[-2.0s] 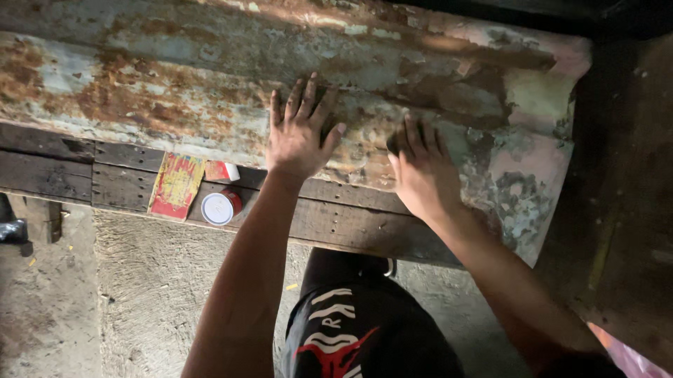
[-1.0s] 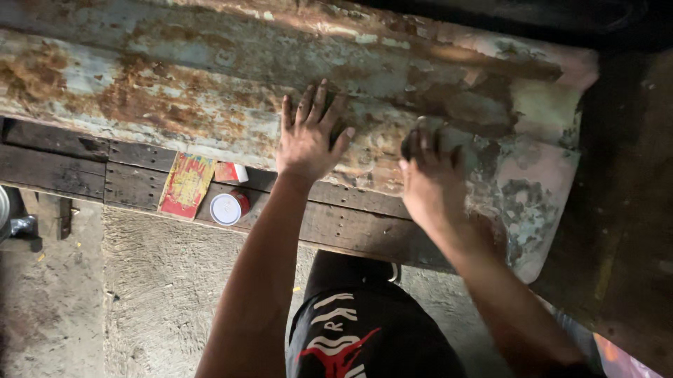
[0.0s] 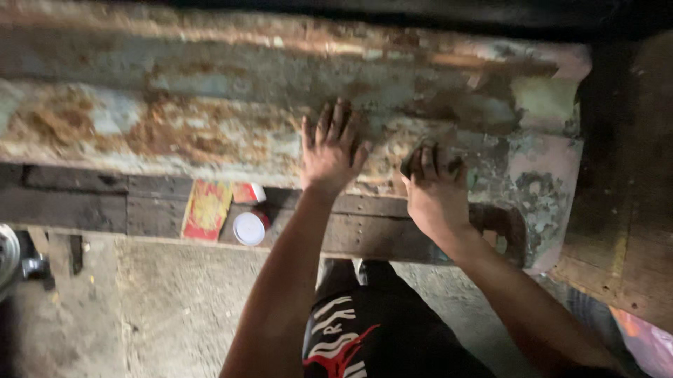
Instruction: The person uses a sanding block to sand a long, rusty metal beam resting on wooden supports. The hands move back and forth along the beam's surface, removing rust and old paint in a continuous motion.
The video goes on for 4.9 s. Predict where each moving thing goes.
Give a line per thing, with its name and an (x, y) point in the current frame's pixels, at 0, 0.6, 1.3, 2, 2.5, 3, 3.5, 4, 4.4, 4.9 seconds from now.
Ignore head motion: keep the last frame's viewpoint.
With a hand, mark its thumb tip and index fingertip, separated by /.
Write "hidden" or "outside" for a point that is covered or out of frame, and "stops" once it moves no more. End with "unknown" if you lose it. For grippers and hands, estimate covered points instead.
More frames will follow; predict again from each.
dark green sanding block: (417, 163) (431, 146) (424, 169) (433, 156) (432, 159) (440, 150) (429, 161) (420, 166) (419, 166) (414, 184)
right hand: (405, 169)/(422, 143) (415, 175)/(449, 143) (416, 198)/(420, 153) (414, 185)/(427, 142) (413, 180)/(430, 139) (414, 169)/(432, 135) (409, 187)/(418, 144) (403, 184)/(418, 151) (402, 183)/(417, 143) (400, 204)/(414, 161)

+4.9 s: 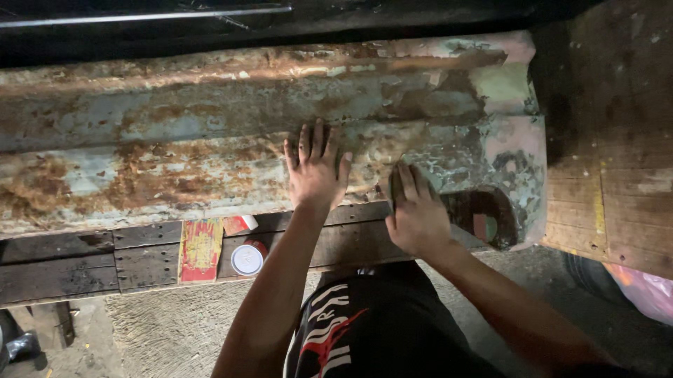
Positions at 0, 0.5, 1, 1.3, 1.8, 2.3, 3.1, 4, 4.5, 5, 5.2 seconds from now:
dark green sanding block: (400, 187) (400, 175) (407, 167) (394, 189) (392, 185) (406, 160) (393, 189) (419, 171) (435, 176) (429, 193) (408, 155)
right hand: (390, 208)/(395, 166) (390, 197)/(396, 163) (398, 196)/(400, 160) (392, 211)/(393, 170) (387, 201)/(392, 162) (396, 194)/(397, 154) (388, 210)/(392, 165) (414, 195)/(412, 149) (428, 208)/(419, 165) (425, 213)/(416, 170) (409, 178)/(403, 143)

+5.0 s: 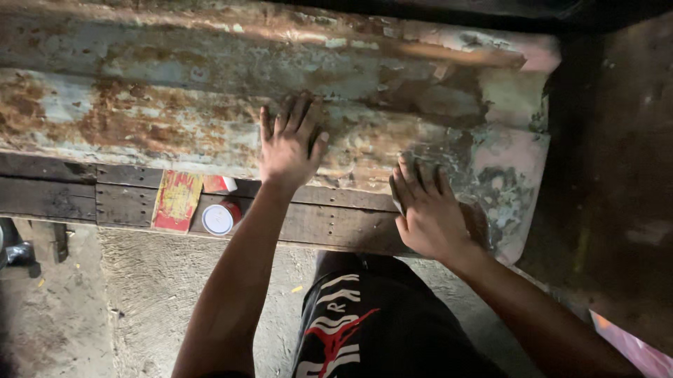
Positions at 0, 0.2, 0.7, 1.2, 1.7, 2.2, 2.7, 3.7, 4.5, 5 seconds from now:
dark green sanding block: (404, 189) (391, 146) (388, 147) (395, 164) (405, 183) (405, 178) (435, 168) (434, 167) (429, 166) (424, 175)
right hand: (396, 208)/(396, 162) (388, 170)/(389, 131) (381, 172)/(387, 131) (386, 186)/(390, 143) (395, 204)/(399, 159) (399, 205)/(400, 159) (424, 194)/(426, 154) (420, 196)/(425, 154) (411, 194)/(421, 174) (412, 200)/(417, 156)

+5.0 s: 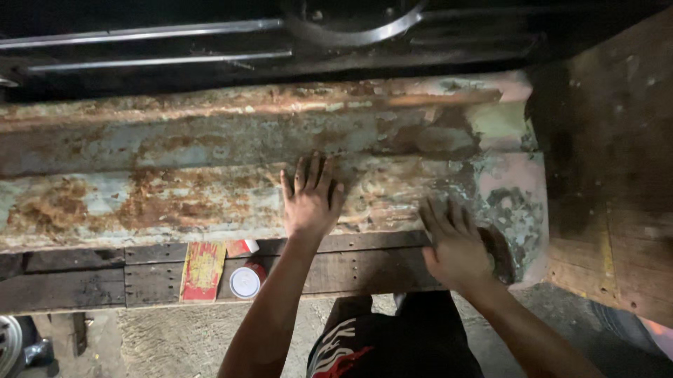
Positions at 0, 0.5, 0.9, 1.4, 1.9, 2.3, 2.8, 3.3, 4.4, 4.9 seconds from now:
dark green sanding block: (433, 219) (438, 224) (406, 207) (427, 212) (388, 226) (442, 221) (443, 197) (438, 192) (443, 185) (441, 195)
right hand: (426, 244)/(424, 203) (429, 252)/(425, 207) (397, 228)/(398, 191) (425, 235)/(416, 198) (391, 251)/(383, 217) (435, 238)/(435, 202) (433, 210)/(440, 184) (427, 211)/(437, 181) (432, 207)/(440, 174) (429, 212)/(436, 184)

